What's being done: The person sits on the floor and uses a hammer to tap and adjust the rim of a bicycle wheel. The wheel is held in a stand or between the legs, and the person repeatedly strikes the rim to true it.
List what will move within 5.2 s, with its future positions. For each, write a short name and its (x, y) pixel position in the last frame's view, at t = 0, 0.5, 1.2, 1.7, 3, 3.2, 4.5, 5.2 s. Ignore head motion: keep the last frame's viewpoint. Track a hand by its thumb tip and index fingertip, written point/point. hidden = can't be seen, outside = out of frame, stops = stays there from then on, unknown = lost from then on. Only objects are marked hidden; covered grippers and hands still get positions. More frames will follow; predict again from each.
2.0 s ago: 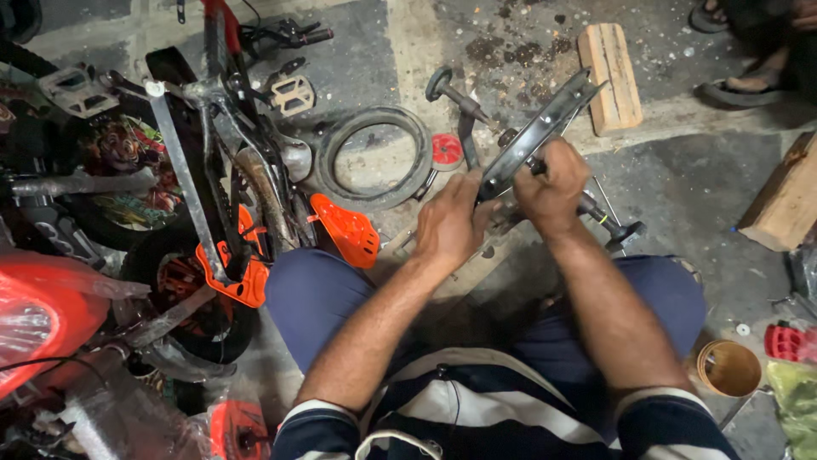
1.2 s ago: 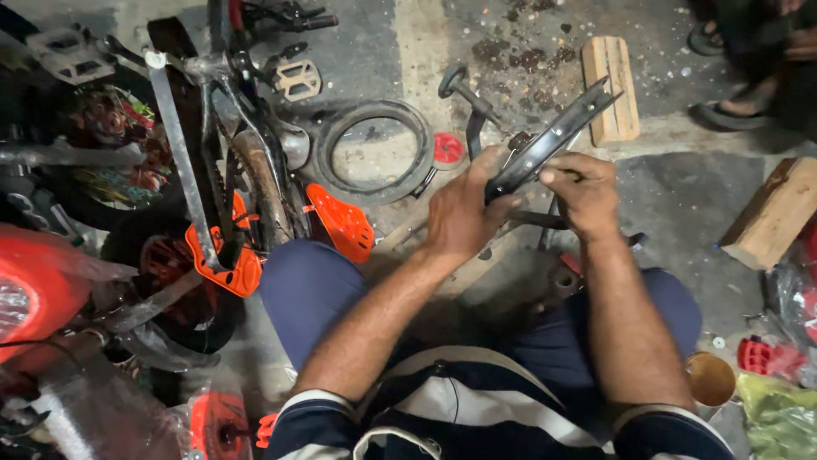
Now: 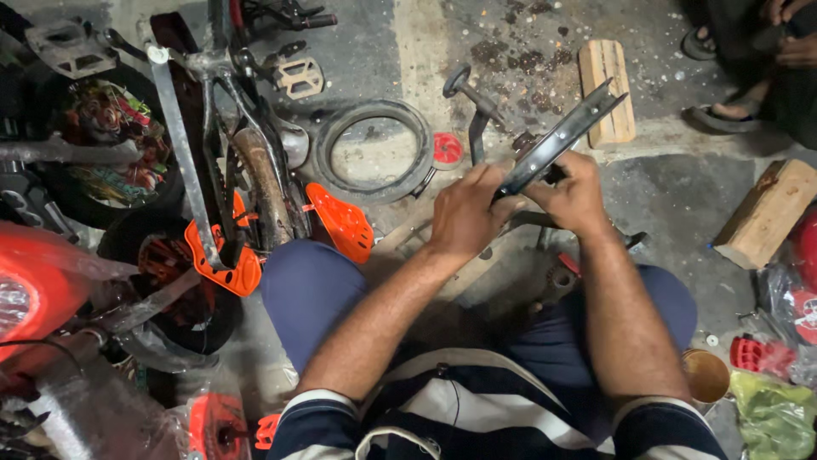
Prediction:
black metal bicycle wheel rim: (558, 141) (559, 141) (553, 142) (542, 146) (544, 139) (543, 137) (548, 143) (551, 138)
left hand: (520, 205)/(510, 165) (520, 205)/(503, 177) (515, 205)/(505, 168) (492, 219)/(474, 180) (507, 197)/(492, 164) (506, 195)/(492, 165) (508, 201)/(497, 173) (509, 199)/(493, 182)
right hand: (524, 183)/(525, 162) (529, 180)/(528, 159) (528, 178)/(550, 167) (559, 165)/(568, 147) (527, 171)/(530, 144) (548, 161)/(551, 147) (521, 174)/(518, 148) (534, 168)/(559, 158)

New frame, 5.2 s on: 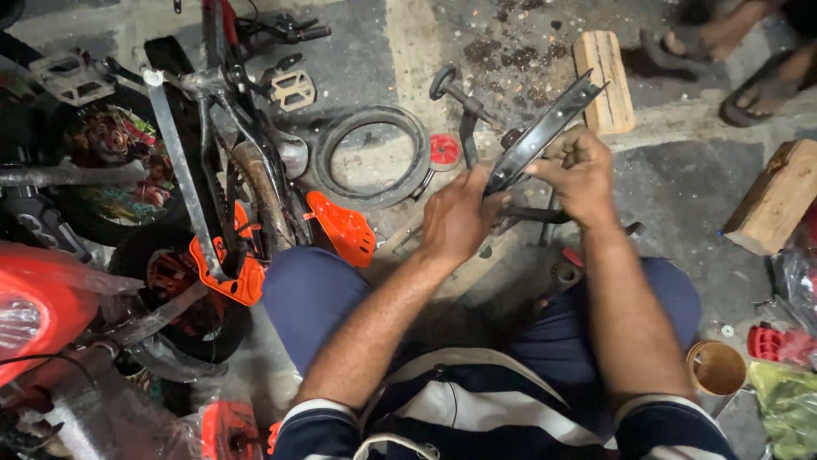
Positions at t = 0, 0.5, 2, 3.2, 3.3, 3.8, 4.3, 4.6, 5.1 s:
left hand: (504, 197)/(487, 180) (504, 196)/(490, 160) (496, 208)/(498, 147) (499, 198)/(500, 142) (502, 200)/(502, 144) (505, 198)/(504, 144) (499, 197)/(498, 146) (503, 202)/(502, 146) (505, 196)/(504, 141)
right hand: (529, 163)/(553, 152) (521, 165)/(540, 158) (506, 191)/(512, 166) (516, 181)/(531, 161) (530, 176)/(529, 160) (517, 168)/(537, 154) (505, 175)/(503, 162) (517, 180)/(513, 166) (517, 160)/(537, 156)

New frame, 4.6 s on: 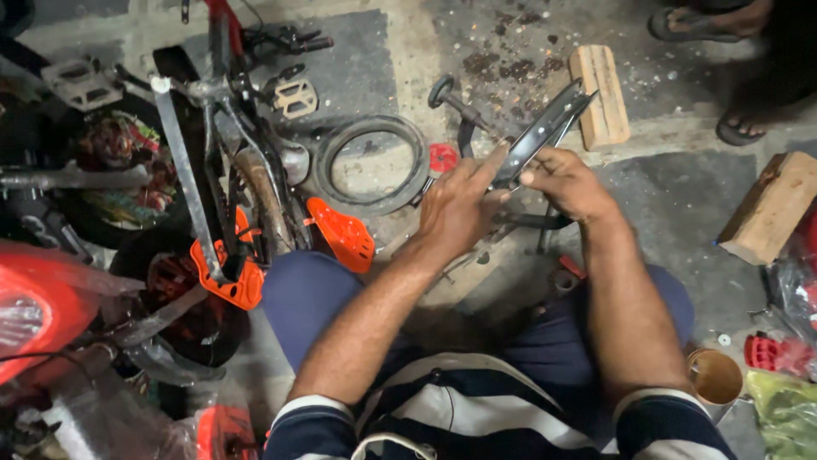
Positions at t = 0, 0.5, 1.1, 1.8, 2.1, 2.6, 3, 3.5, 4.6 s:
right hand: (517, 181)/(513, 167) (518, 160)/(537, 157) (520, 175)/(515, 151) (522, 178)/(526, 160) (524, 162)/(515, 158) (517, 167)/(536, 155) (526, 168)/(522, 152) (520, 167)/(536, 160) (526, 169)/(519, 156)

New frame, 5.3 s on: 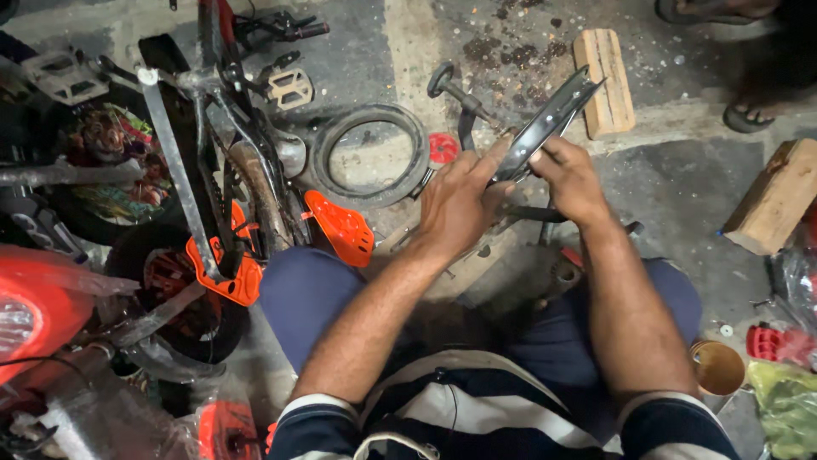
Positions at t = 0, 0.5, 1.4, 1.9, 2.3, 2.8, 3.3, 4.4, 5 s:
right hand: (533, 156)/(525, 146) (522, 162)/(538, 148) (531, 165)/(530, 152) (525, 158)/(542, 147) (537, 161)/(530, 148) (524, 161)/(537, 140) (537, 154)/(534, 147) (532, 151)/(547, 145) (528, 162)/(527, 138)

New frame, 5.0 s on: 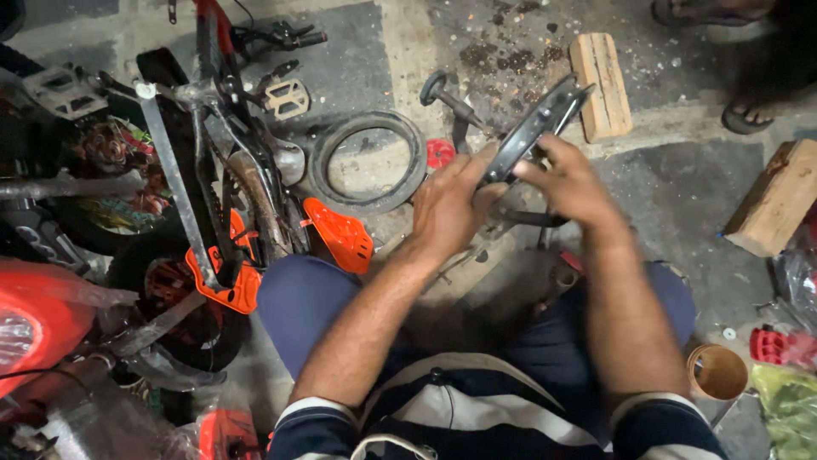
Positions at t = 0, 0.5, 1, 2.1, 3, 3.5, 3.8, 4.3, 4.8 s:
left hand: (503, 189)/(493, 142) (499, 191)/(492, 144) (513, 193)/(510, 143) (500, 189)/(492, 143) (496, 191)/(488, 143) (500, 191)/(493, 145) (494, 193)/(495, 143) (499, 192)/(491, 148) (480, 205)/(499, 161)
right hand: (524, 163)/(522, 139) (530, 167)/(546, 155) (543, 161)/(536, 145) (517, 152)/(530, 137) (527, 155)/(522, 142) (529, 161)/(538, 152) (513, 147)/(521, 144) (514, 161)/(520, 136) (516, 162)/(516, 144)

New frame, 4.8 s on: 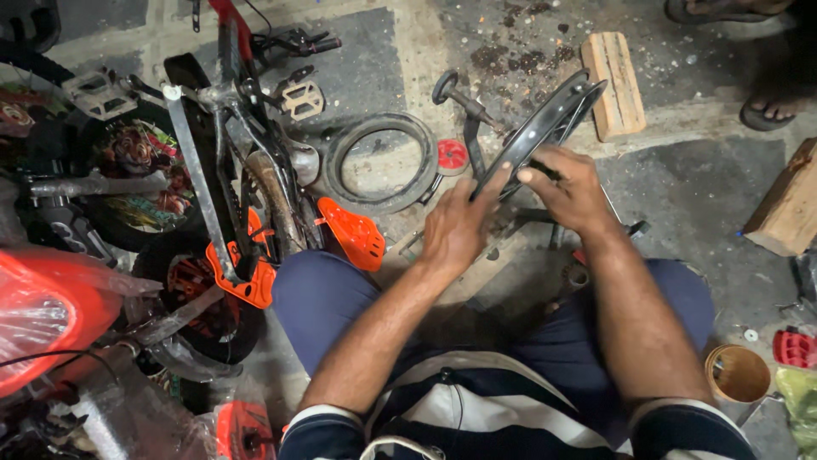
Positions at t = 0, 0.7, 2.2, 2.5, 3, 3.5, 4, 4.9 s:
left hand: (488, 213)/(505, 170) (501, 192)/(487, 151) (494, 212)/(484, 168) stops
right hand: (523, 171)/(522, 154) (507, 197)/(520, 184) (525, 169)/(517, 155) (522, 168)/(538, 161) (530, 171)/(521, 148) (534, 172)/(533, 156) (522, 170)/(545, 164) (527, 174)/(530, 158)

